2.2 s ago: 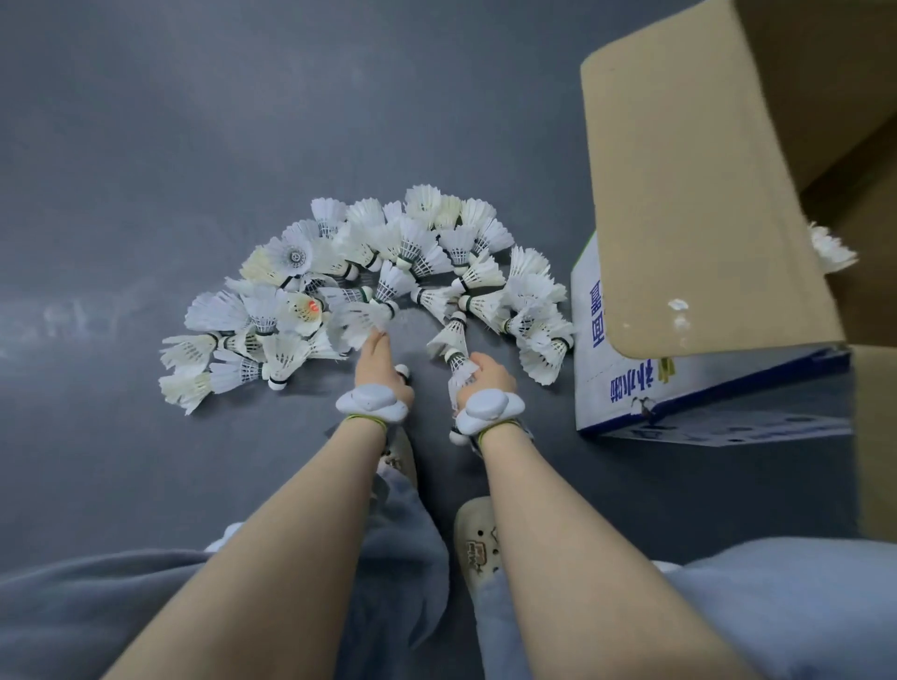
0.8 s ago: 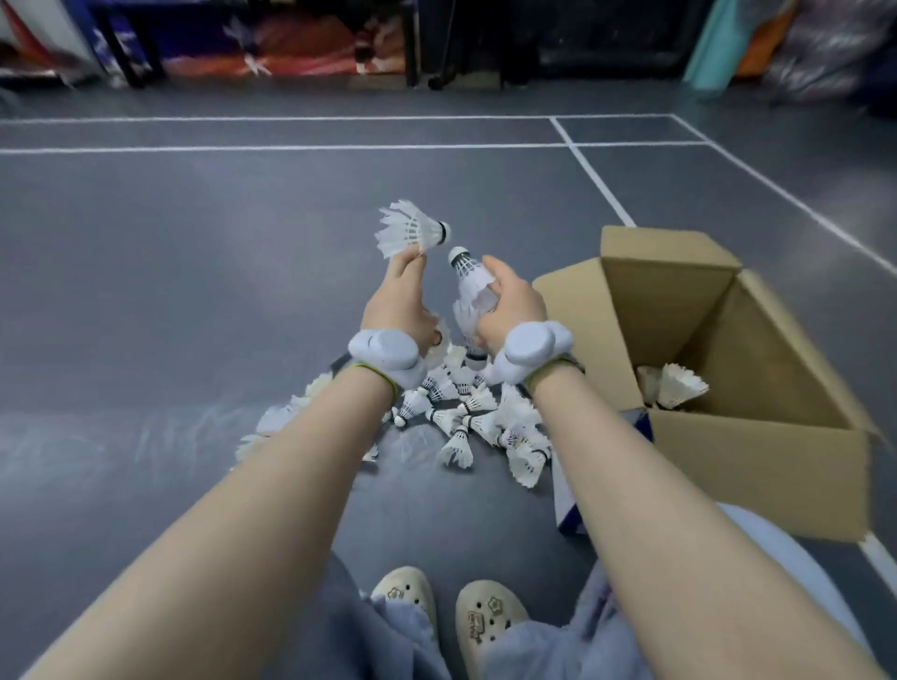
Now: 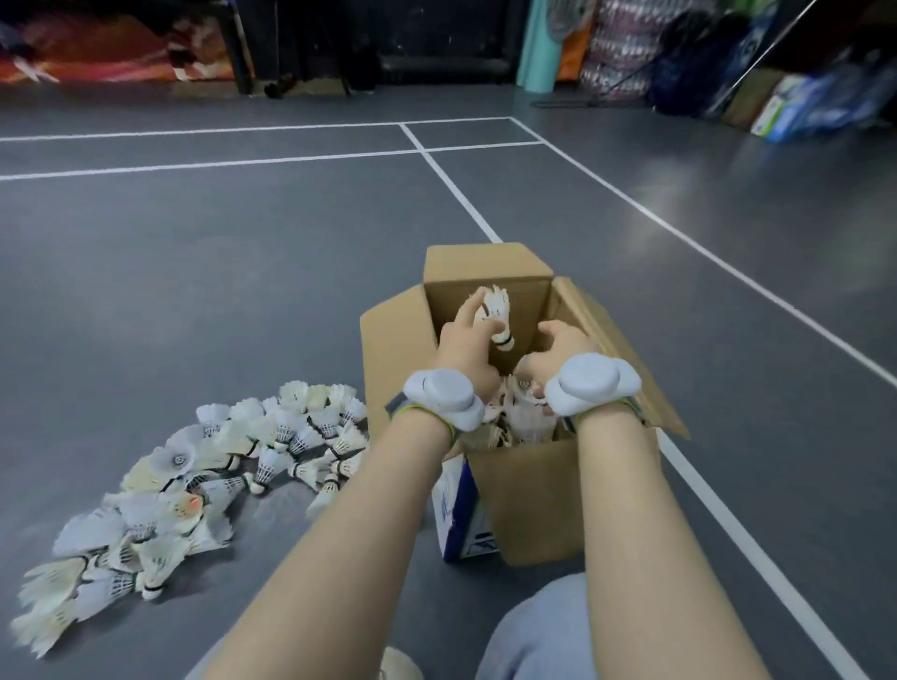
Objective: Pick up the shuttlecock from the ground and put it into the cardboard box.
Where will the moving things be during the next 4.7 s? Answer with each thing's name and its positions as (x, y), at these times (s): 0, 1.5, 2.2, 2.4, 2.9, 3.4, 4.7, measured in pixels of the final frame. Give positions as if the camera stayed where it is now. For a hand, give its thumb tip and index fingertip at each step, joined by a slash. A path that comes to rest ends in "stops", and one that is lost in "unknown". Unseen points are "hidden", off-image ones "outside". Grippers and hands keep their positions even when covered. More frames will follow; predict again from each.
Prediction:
bunch of white shuttlecocks, one with a pink mark: (77, 610) (77, 610) (99, 633) (124, 643) (176, 624) (178, 495) hidden
bunch of shuttlecocks, one with an orange sticker: (179, 513) (179, 513) (191, 508) (192, 512) (209, 520) (192, 450) (493, 421)
left hand: (482, 358)/(499, 320) (117, 526)/(106, 519) (128, 583)/(97, 572) (124, 609)/(125, 583) (163, 599)/(159, 574) (122, 532)/(129, 488) (462, 340)/(444, 285)
right hand: (527, 363)/(540, 324) (207, 518)/(210, 500) (198, 527)/(196, 516) (188, 538)/(191, 520) (211, 533)/(204, 528) (199, 467)/(191, 452) (496, 338)/(517, 307)

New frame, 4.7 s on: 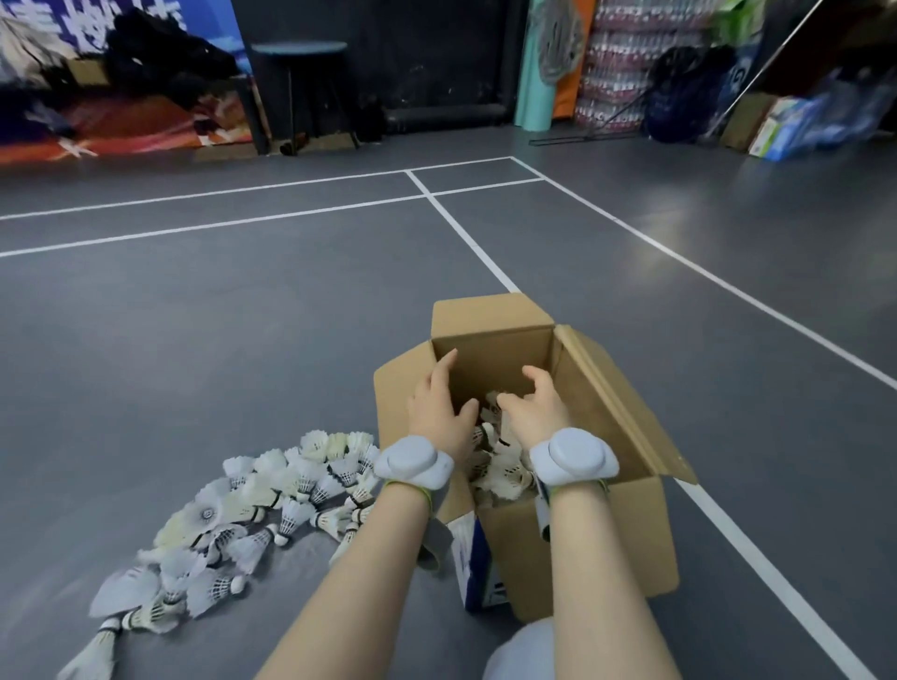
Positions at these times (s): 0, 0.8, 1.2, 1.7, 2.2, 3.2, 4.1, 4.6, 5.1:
white feather shuttlecock: (92, 655) (92, 655) (92, 655) (92, 655) (95, 652) (101, 541) hidden hidden hidden
left hand: (471, 398)/(453, 348) (70, 534)/(92, 514) outside (150, 675)/(65, 669) outside (118, 580)/(103, 553) (482, 381)/(503, 330) (277, 480)/(275, 455) (238, 594)/(232, 559)
right hand: (503, 395)/(522, 363) (218, 496)/(230, 513) (158, 548)/(179, 558) (140, 516)/(149, 521) (143, 503)/(155, 505) (159, 461)/(173, 458) (517, 363)/(516, 375) (338, 442)/(339, 452) (352, 556)/(372, 515)

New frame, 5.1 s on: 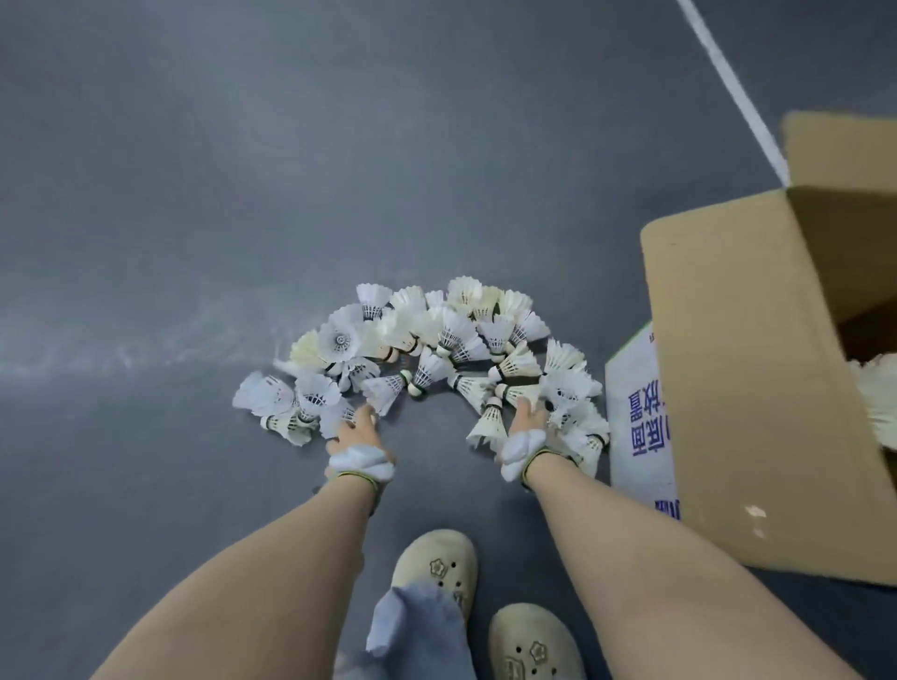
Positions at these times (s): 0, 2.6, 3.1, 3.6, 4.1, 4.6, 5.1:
white shuttlecock: (339, 418) (373, 399) (426, 179) outside hidden hidden hidden
bunch of cream-white shuttlecocks: (496, 409) (449, 403) (615, 252) outside outside hidden hidden
left hand: (377, 451)/(369, 406) (364, 407)/(381, 385) (577, 294)/(504, 239) outside outside (488, 310)/(501, 247) (208, 489)/(205, 438)
right hand: (499, 442)/(525, 399) (447, 385)/(456, 382) (679, 222)/(683, 272) unknown

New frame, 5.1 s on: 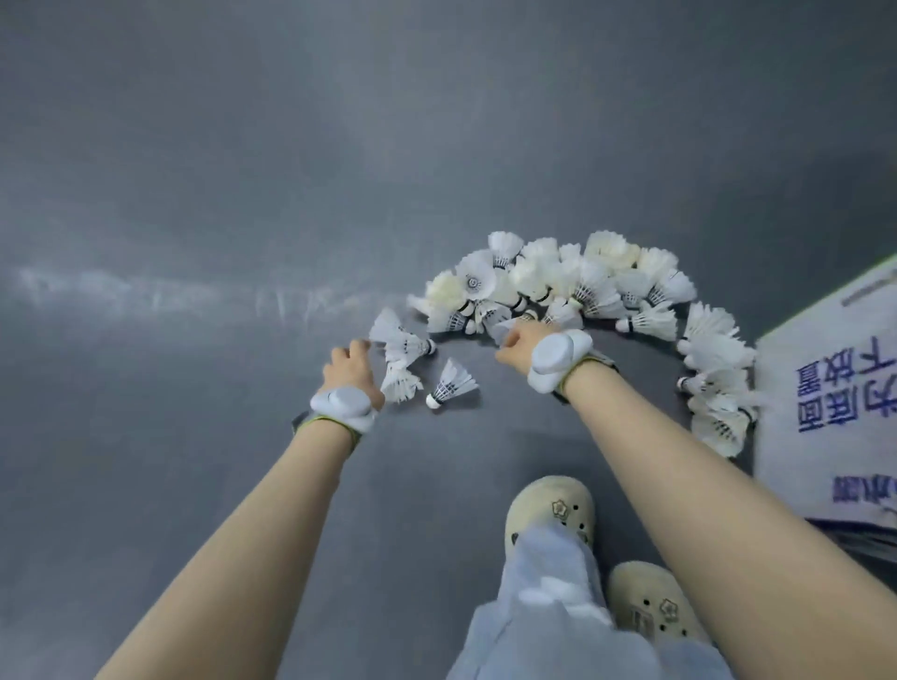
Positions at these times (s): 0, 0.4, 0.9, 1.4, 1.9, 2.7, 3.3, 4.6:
bunch of white shuttlecocks: (406, 362) (406, 362) (438, 348) (473, 353) (821, 157) hidden hidden hidden
large bunch of white shuttlecocks: (719, 407) (719, 407) (719, 407) (719, 407) (719, 407) (719, 407) (719, 407) (717, 370)
left hand: (366, 388)/(363, 343) (408, 386)/(394, 324) (436, 357)/(433, 321) (462, 366)/(471, 324) (682, 224)/(754, 78) outside outside (543, 342)/(535, 305)
right hand: (499, 350)/(506, 361) (457, 373)/(452, 340) (450, 375)/(452, 328) (465, 384)/(475, 347) (687, 246)/(687, 165) outside outside (707, 397)/(726, 352)

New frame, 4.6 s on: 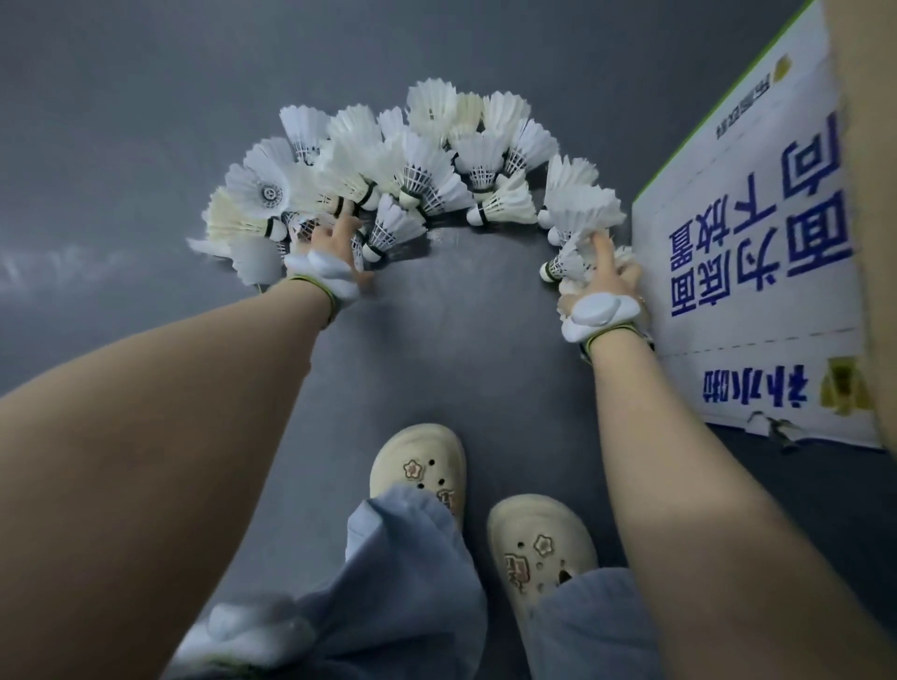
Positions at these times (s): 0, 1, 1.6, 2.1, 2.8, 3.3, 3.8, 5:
large bunch of white shuttlecocks: (586, 258) (460, 289) (377, 61) hidden outside outside hidden hidden
bunch of yellowish and white shuttlecocks: (235, 220) (235, 220) (235, 220) (235, 220) (235, 220) (235, 220) hidden (319, 297)
left hand: (371, 272)/(353, 223) (450, 344)/(446, 285) (352, 255)/(347, 41) unknown
right hand: (573, 296)/(591, 236) (463, 341)/(459, 277) (396, 209)/outside unknown

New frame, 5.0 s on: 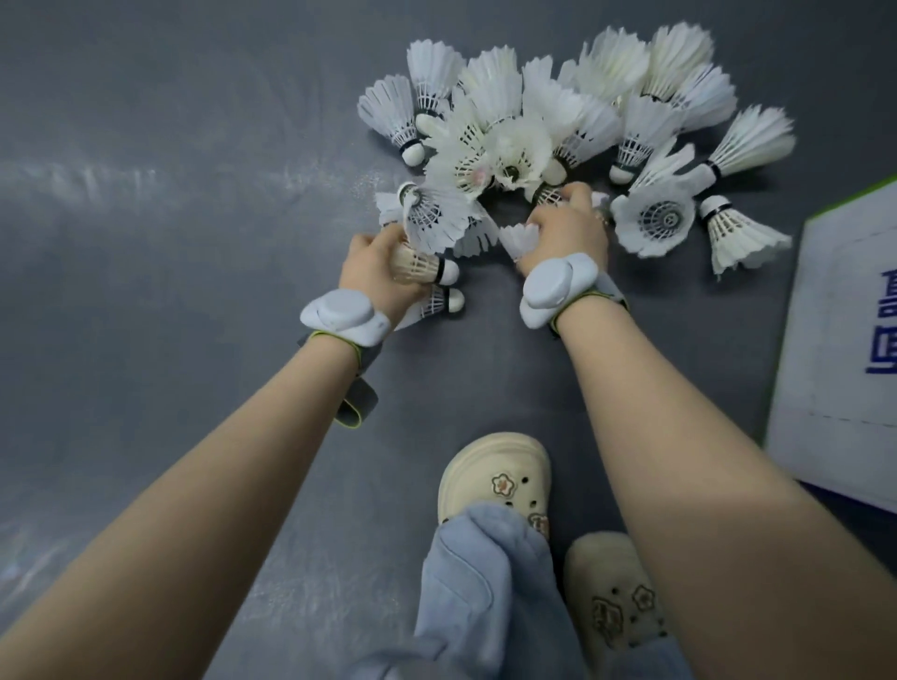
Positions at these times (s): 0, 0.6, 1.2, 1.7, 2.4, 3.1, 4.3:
bunch of yellowish and white shuttlecocks: (418, 269) (466, 312) hidden hidden hidden hidden hidden
white shuttlecock: (523, 245) (532, 284) hidden hidden hidden hidden hidden
bunch of shuttlecocks, one with a pink center: (488, 161) (488, 161) (488, 161) (488, 161) (488, 161) (488, 161) (491, 200)
left hand: (426, 282)/(413, 237) (454, 341)/(467, 279) unknown
right hand: (546, 239)/(533, 236) (559, 293)/(583, 310) unknown

